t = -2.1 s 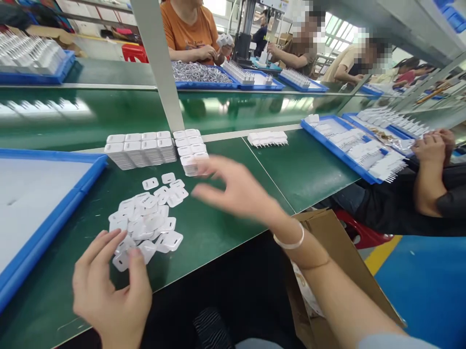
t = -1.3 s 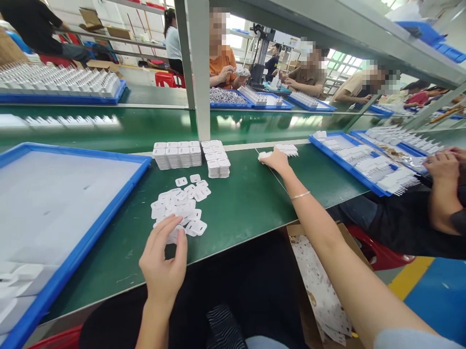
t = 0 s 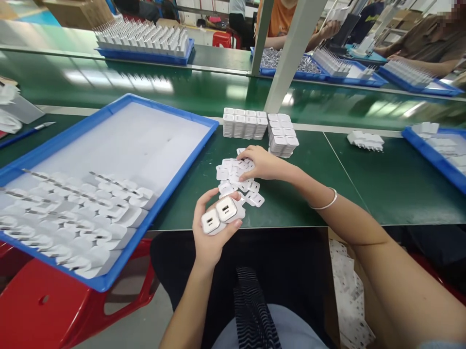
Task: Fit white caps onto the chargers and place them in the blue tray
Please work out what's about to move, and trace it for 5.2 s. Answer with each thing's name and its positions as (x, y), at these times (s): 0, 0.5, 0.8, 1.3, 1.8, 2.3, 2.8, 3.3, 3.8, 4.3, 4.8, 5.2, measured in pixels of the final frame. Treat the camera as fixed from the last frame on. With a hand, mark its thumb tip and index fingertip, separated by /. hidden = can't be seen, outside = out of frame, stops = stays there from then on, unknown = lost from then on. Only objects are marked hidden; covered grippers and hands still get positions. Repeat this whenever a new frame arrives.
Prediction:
pair of white chargers: (220, 215) (221, 213) (228, 212) (243, 184) (237, 180) (232, 182) (230, 184) (232, 184) (235, 185) (238, 187) (241, 187) (247, 190)
white charger cap: hidden hidden hidden hidden (248, 155) (257, 155) (245, 175) (241, 178) (241, 179) (243, 181) (245, 182) (249, 186)
white charger cap: hidden hidden hidden hidden (240, 160) (230, 160) (230, 161) (233, 163) (236, 164) (238, 168) (241, 168) (246, 171)
left hand: (241, 220)/(218, 191) (243, 220)/(222, 192) (248, 220)/(234, 194) (258, 198)/(250, 171) (247, 187)/(239, 167) (240, 182)/(232, 166) (240, 184)/(235, 168) (243, 185)/(239, 170) (244, 187)/(241, 172) (254, 192)/(244, 172) (247, 188)/(247, 175) (251, 191)/(253, 177)
right hand: (239, 182)/(235, 163) (241, 177)/(236, 165) (242, 169)/(240, 170) (245, 168)/(238, 166) (253, 156)/(240, 154) (250, 158)/(250, 153) (243, 173)/(240, 169) (239, 179)/(237, 172) (237, 183)/(248, 165) (236, 183)/(251, 167) (241, 166)/(250, 168) (245, 170)/(255, 169)

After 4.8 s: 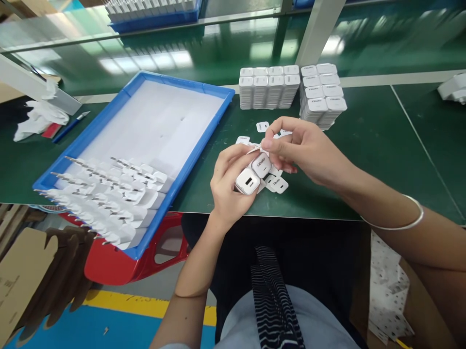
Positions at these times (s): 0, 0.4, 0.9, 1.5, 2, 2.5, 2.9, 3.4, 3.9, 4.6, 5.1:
pair of white chargers: (254, 174) (260, 177) (251, 173) (250, 180) (257, 174) (259, 174) (259, 174) (256, 173) (262, 181) (149, 156) hidden
white charger cap: (261, 165) (267, 169) (259, 165) (262, 165) (264, 164) (265, 165) (265, 165) (263, 164) (272, 175) hidden hidden
white charger cap: (256, 147) (263, 151) (276, 138) (250, 181) (251, 181) (254, 181) (253, 181) (250, 180) (253, 185) hidden hidden
white charger cap: hidden hidden hidden hidden (276, 150) (276, 149) (276, 149) (274, 147) (270, 153) (289, 145) (286, 138)
left hand: (264, 172)/(263, 155) (270, 175)/(272, 159) (264, 173)/(260, 155) (276, 179)/(265, 159) (276, 179)/(266, 157) (268, 174)/(269, 159) (266, 173)/(268, 159) (275, 177)/(265, 157) (278, 183)/(276, 164) (161, 155)/(164, 147) (148, 154)/(141, 145)
right hand: (254, 145)/(269, 147) (262, 149)/(275, 148) (277, 140)/(269, 132) (255, 185)/(245, 174) (254, 188)/(265, 158) (254, 188)/(271, 149) (256, 187)/(270, 150) (253, 185)/(258, 146) (263, 152)/(281, 154) (298, 153)/(285, 141) (295, 143)/(283, 133)

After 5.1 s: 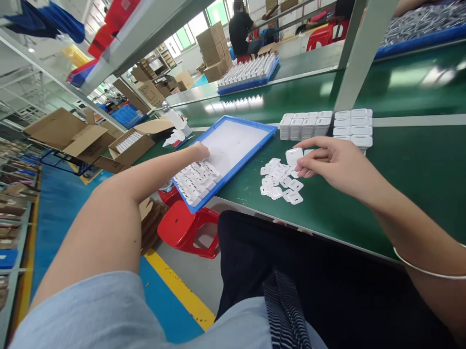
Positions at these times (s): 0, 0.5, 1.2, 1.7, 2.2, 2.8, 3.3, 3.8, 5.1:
white charger: hidden hidden hidden hidden hidden (423, 194) (352, 183) (323, 170) (282, 200)
pair of white chargers: hidden hidden hidden outside outside (454, 195) (356, 191) stops
white charger cap: (294, 156) (299, 155) (298, 154) (405, 97) outside (455, 175) (405, 168) (374, 153) (324, 199)
left hand: (215, 158)/(214, 152) (214, 148)/(212, 144) (207, 156)/(203, 155) unknown
right hand: (299, 160)/(293, 153) (303, 158)/(297, 150) (304, 156)/(298, 147) (412, 101)/(420, 103) outside (462, 177)/(451, 174) (408, 172)/(402, 171) (378, 157)/(371, 157) (321, 199)/(329, 198)

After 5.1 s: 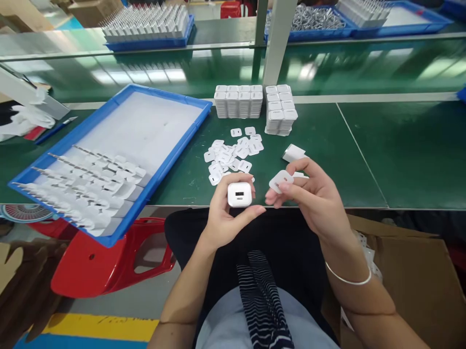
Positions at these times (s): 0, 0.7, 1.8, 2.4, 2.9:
white charger: (240, 195) (241, 201) (253, 202) stops
white charger cap: (281, 181) (268, 190) (257, 201) (257, 203) (254, 204)
left hand: (263, 209)/(252, 179) (261, 204)/(251, 190) (262, 223)/(263, 180) (263, 223)/(264, 188) (262, 224)/(266, 192)
right hand: (278, 182)/(284, 178) (271, 193)/(273, 191) (259, 204)/(258, 191) (256, 207)/(270, 193) (251, 208)/(267, 191)

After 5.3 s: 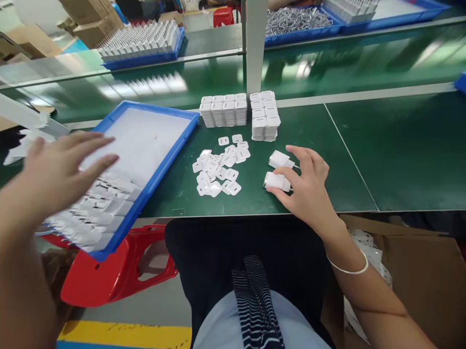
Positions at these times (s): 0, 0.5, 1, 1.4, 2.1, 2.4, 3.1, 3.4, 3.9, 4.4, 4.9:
pair of white chargers: (279, 172) (265, 182) (225, 215) (188, 219) (191, 220) (191, 220) (194, 219) (197, 221) (205, 220) (216, 226) (221, 227)
white charger cap: hidden hidden hidden hidden (232, 158) (230, 157) (228, 159) (225, 168) (240, 191) (232, 218) (230, 218)
white charger cap: hidden hidden hidden hidden hidden hidden hidden hidden (217, 191) (227, 193) (230, 194)
left hand: (131, 176)/(132, 149) (253, 230)/(233, 186) (250, 222)/(226, 181) (216, 219)/(202, 197) (215, 221)/(203, 199) (215, 221)/(204, 199) (217, 219)/(207, 198) (221, 227)/(211, 201) (231, 224)/(219, 199) (237, 223)/(230, 202) (236, 223)/(232, 206)
right hand: (274, 183)/(275, 178) (253, 197)/(274, 163) (239, 235)/(249, 206) (238, 173)/(236, 166) (231, 164)/(232, 156) (233, 165)/(233, 157) (231, 166)/(230, 159) (217, 176)/(223, 174) (236, 196)/(230, 191) (235, 220)/(231, 211) (231, 220)/(225, 207)

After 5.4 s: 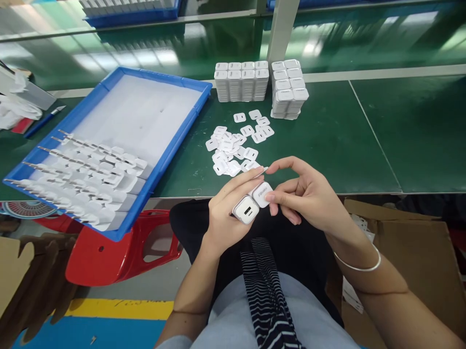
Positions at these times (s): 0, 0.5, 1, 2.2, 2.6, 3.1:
pair of white chargers: (253, 204) (238, 196) (239, 196) (247, 198) stops
white charger cap: (263, 195) (249, 191) (249, 191) hidden hidden hidden
white charger cap: (261, 172) (257, 176) (276, 159) (249, 196) stops
left hand: (261, 200)/(269, 182) (264, 209)/(253, 178) (264, 207)/(254, 179) (272, 198)/(270, 193) (272, 197)/(270, 196) (272, 197)/(269, 199)
right hand: (261, 198)/(268, 176) (265, 178)/(269, 170) (275, 164)/(274, 165) (255, 196)/(244, 197) (255, 198)/(242, 199) (257, 198)/(246, 197)

